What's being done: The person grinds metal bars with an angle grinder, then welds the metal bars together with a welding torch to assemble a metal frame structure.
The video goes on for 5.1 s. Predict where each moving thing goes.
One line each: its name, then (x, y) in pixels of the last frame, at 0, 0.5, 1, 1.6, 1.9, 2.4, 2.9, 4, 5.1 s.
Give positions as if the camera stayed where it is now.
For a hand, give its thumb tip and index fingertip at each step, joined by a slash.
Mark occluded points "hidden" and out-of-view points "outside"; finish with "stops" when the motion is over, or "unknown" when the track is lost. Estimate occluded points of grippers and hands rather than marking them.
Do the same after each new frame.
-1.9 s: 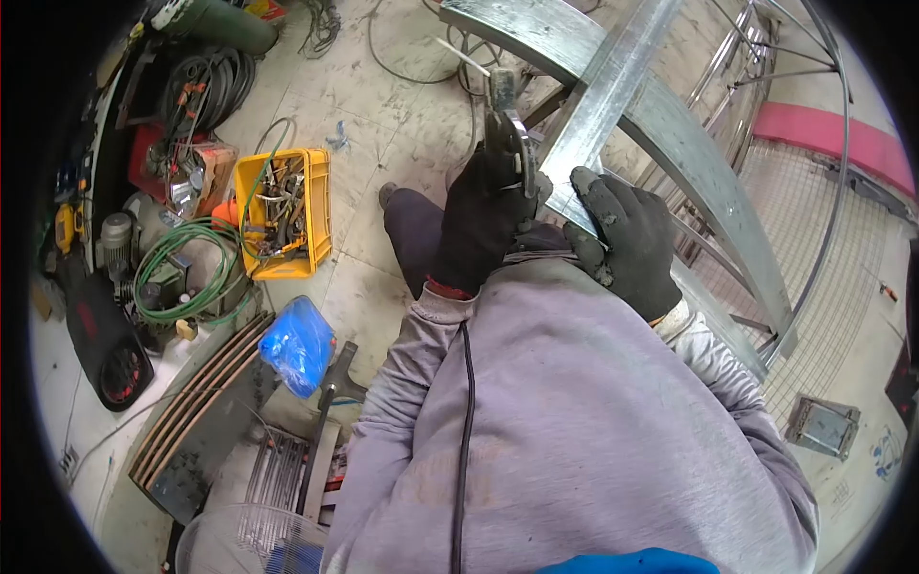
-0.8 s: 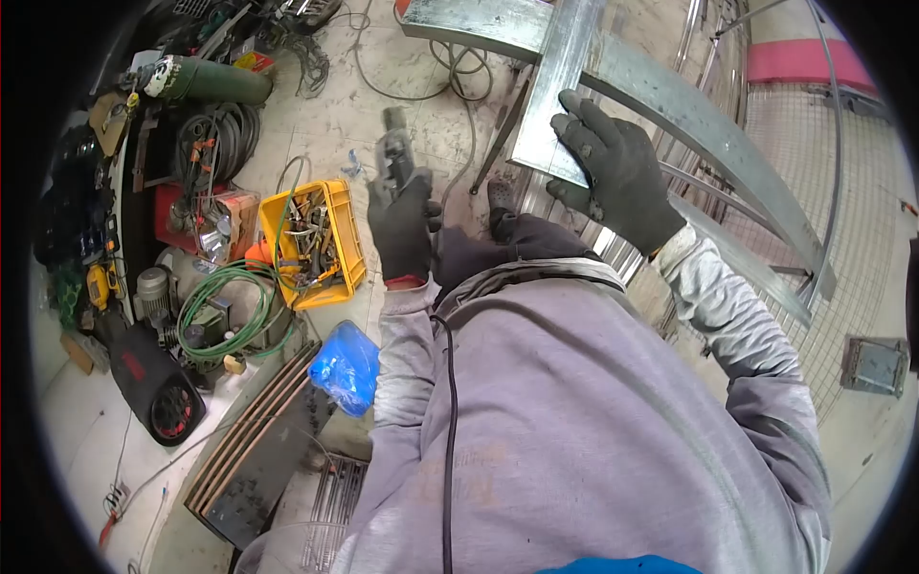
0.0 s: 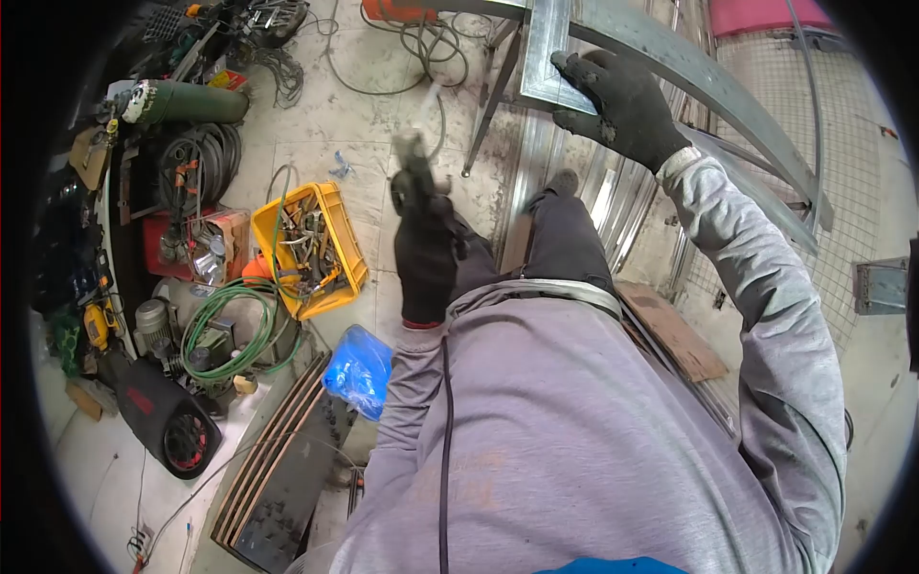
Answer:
welding electrode holder: (415, 175) (471, 180) (467, 177) (470, 176) (471, 175) (472, 175) (444, 179) (436, 182) (480, 90)
left hand: (442, 210)/(438, 187) (485, 210)/(481, 204) (481, 210)/(478, 216) (480, 211)/(475, 213) (482, 210)/(476, 213) (486, 211)/(477, 211) (468, 225)/(463, 211) (456, 213)/(454, 217) (540, 94)/(540, 103)

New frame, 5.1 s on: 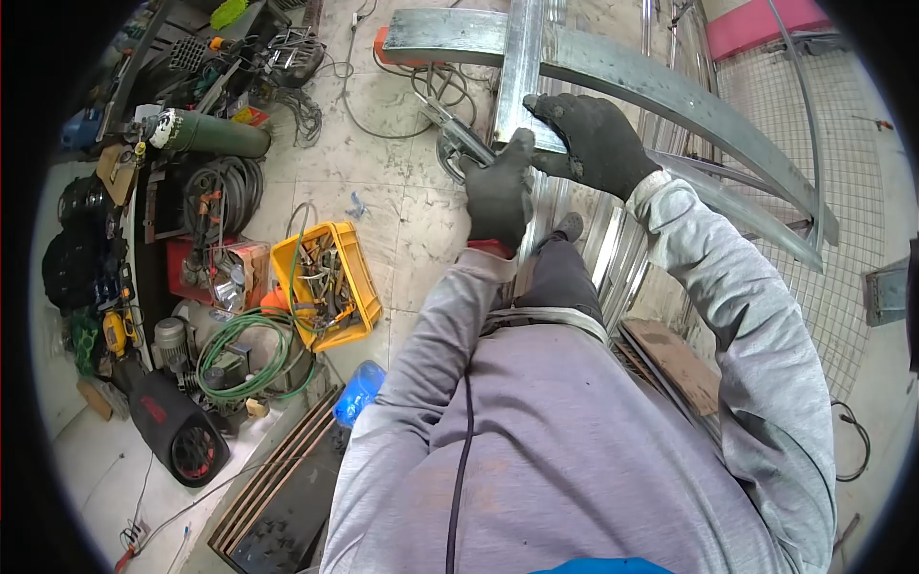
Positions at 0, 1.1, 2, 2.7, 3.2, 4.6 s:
welding electrode holder: (462, 138) (471, 145) (475, 149) (484, 145) (489, 144) outside
galvanized metal tube frame: (520, 75) (528, 82) (531, 85) (533, 86) (538, 85) (545, 68)
left hand: (516, 138)/(519, 146) (526, 141)/(494, 144) (528, 141)/(491, 138) (532, 143)/(516, 145) (534, 145)/(512, 149) outside
right hand: (537, 155)/(532, 102) outside outside outside outside outside

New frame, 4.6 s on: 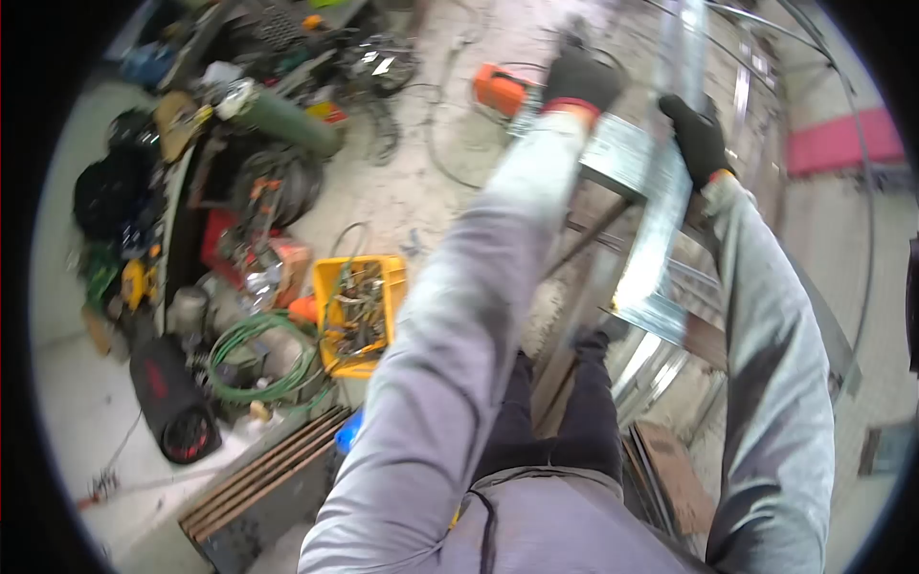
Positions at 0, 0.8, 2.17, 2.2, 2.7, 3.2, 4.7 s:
welding electrode holder: (574, 40) (593, 56) (575, 102) stops
galvanized metal tube frame: (665, 208) (699, 224) (742, 268) (731, 266) (577, 263) (659, 231) (644, 266)
claw hammer with black and yellow handle: hidden hidden hidden hidden (372, 306) (348, 324) (500, 309)
left hand: (603, 72)/(598, 71) (626, 62)/(623, 59) (364, 328)/(354, 320) (365, 327)/(355, 318) (378, 310)/(380, 312) (368, 367)/(363, 352) (527, 343)/(524, 320)
right hand: (661, 99)/(668, 99) (688, 97)/(677, 89) (758, 193)/(730, 181) (741, 192)/(714, 181) (546, 195)/(534, 189) (623, 189)/(619, 169) (647, 174)/(681, 131)

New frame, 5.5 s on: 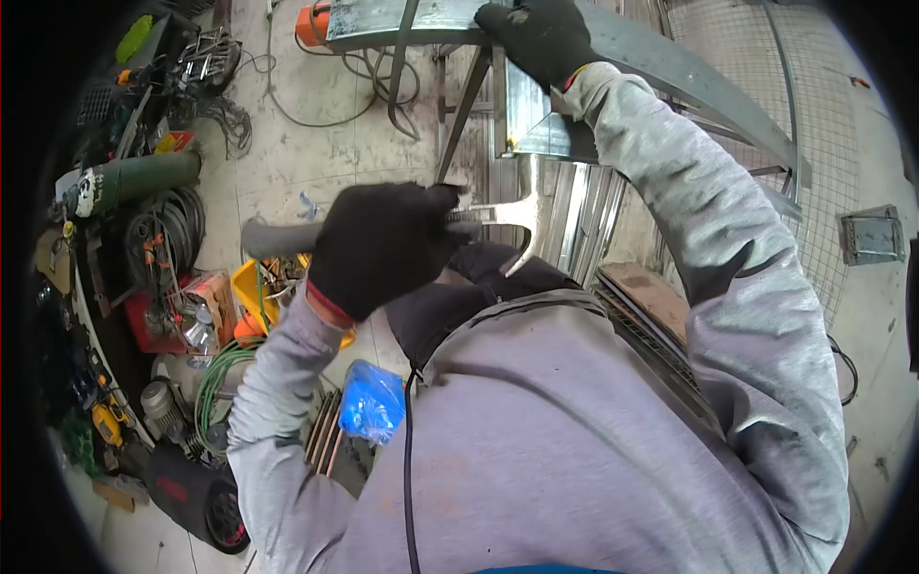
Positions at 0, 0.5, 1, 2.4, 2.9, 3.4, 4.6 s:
galvanized metal tube frame: (524, 93) (523, 94) (519, 59) (703, 172) (526, 17) (515, 22) (528, 28)
claw hammer with black and yellow handle: (424, 222) (441, 277) (328, 310) (738, 98) (718, 89) stops
left hand: (468, 238)/(446, 220) (439, 300)/(426, 289) (344, 326)/(344, 328) (728, 111)/(728, 96) outside outside outside
right hand: (493, 7)/outside (495, 6)/outside (633, 177)/(648, 116) (639, 174)/(649, 151) (643, 162)/(654, 138) (634, 175)/(653, 138) (697, 197)/(719, 160)

